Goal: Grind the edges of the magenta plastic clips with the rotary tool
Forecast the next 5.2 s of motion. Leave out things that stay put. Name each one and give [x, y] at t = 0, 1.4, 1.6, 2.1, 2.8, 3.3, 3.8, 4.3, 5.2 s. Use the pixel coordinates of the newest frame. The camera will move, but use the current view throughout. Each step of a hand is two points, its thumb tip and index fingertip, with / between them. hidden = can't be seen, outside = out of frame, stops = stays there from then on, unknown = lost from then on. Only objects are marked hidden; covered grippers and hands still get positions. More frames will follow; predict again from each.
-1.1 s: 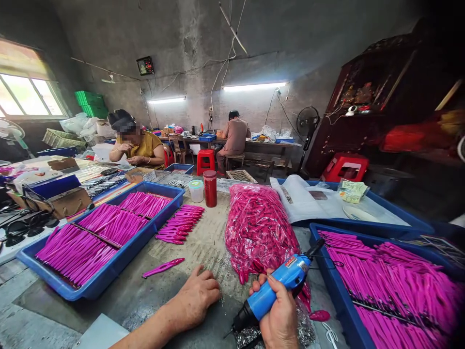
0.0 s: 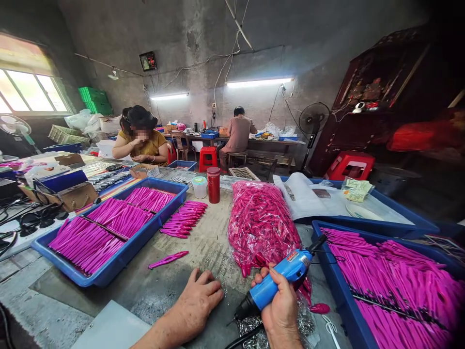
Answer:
magenta plastic clip: [169, 260] [169, 260] [169, 260] [169, 260] [169, 260] [169, 260] [169, 260] [171, 259] [185, 273]
left hand: [218, 301]/[224, 303] [201, 297]/[208, 299] [197, 297]/[207, 297] [197, 293]/[208, 291] [201, 288]/[212, 286] [203, 290]/[216, 287] [178, 275]/[196, 267] [169, 263]/[173, 259] [185, 275]/[188, 278]

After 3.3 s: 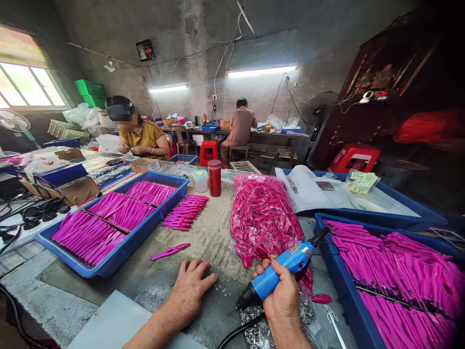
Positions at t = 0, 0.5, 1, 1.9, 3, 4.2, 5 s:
magenta plastic clip: [171, 251] [171, 251] [172, 251] [187, 265] [197, 275] stops
left hand: [205, 281]/[217, 278] [179, 266]/[197, 259] [171, 255]/[175, 251] [187, 267]/[189, 269] [196, 278]/[198, 284] [197, 276]/[200, 278] [197, 278]/[197, 287]

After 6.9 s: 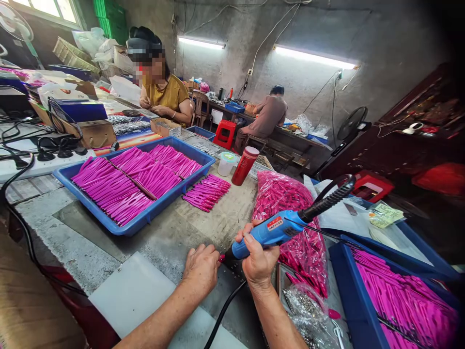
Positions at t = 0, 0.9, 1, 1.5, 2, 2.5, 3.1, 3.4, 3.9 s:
blue corded rotary tool: [267, 234] [260, 236] [274, 244] [315, 270] [312, 270] [285, 246] [282, 244] [278, 242] [252, 224]
magenta plastic clip: [220, 258] [219, 258] [221, 259] [227, 274] stops
left hand: [217, 260]/[217, 267] [216, 259]/[217, 267] [216, 259]/[217, 266] [219, 272]/[219, 277] stops
right hand: [247, 233]/[255, 224] [237, 236]/[246, 228] [250, 240]/[260, 232] [289, 262]/[295, 254] [288, 262]/[293, 254] [262, 243]/[270, 237] [260, 241]/[266, 234] [256, 240]/[264, 234] [233, 230]/[240, 226]

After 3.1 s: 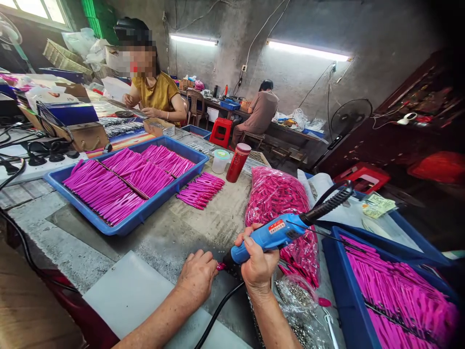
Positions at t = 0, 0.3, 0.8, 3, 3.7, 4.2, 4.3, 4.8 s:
blue corded rotary tool: [269, 237] [265, 235] [242, 220] [327, 283] stops
magenta plastic clip: [219, 268] [218, 267] [218, 267] [172, 270] stops
magenta plastic clip: hidden hidden hidden [204, 218] [206, 256] [219, 258] stops
left hand: [214, 268]/[214, 274] [214, 268]/[214, 275] [215, 267]/[215, 274] [203, 218]/[203, 218] [207, 257]/[206, 260] [217, 260]/[216, 264] stops
right hand: [247, 235]/[255, 229] [244, 234]/[253, 228] [223, 226]/[230, 222] [308, 272]/[307, 267] stops

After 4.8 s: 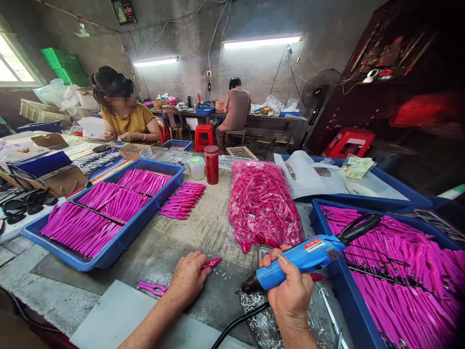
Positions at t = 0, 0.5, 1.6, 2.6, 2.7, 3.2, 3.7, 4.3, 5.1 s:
blue corded rotary tool: [298, 261] [298, 262] [297, 259] [296, 259] [295, 261] [252, 241] [237, 237] [224, 235] [277, 257]
magenta plastic clip: [209, 265] [210, 266] [207, 262] [207, 266] [207, 266] [209, 267] [209, 270] [210, 268] [216, 273]
left hand: [207, 268]/[207, 272] [208, 269]/[208, 274] [206, 264]/[208, 270] [204, 268]/[204, 277] [204, 269]/[204, 278] [205, 272]/[207, 279] [206, 271]/[207, 279] [207, 270]/[209, 277] [210, 274]/[213, 281]
right hand: [280, 254]/[284, 249] [281, 254]/[285, 250] [282, 253]/[286, 248] [281, 253]/[284, 249] [278, 254]/[282, 250] [232, 243]/[241, 233] [218, 239]/[227, 230] [202, 242]/[213, 233] [252, 253]/[261, 243]

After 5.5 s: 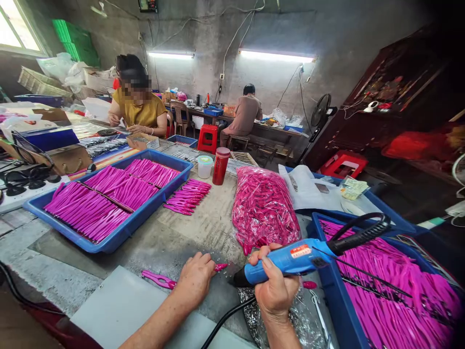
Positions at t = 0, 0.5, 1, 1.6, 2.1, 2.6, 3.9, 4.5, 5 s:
blue corded rotary tool: [287, 261] [290, 263] [294, 263] [293, 262] [291, 261] [291, 260] [263, 235] [253, 229] [252, 229]
right hand: [266, 255]/[273, 248] [271, 258]/[276, 251] [276, 258]/[281, 252] [275, 257]/[278, 251] [275, 257]/[278, 250] [275, 256]/[278, 250] [245, 232]/[252, 226] [235, 228]/[243, 222] [234, 228]/[242, 222]

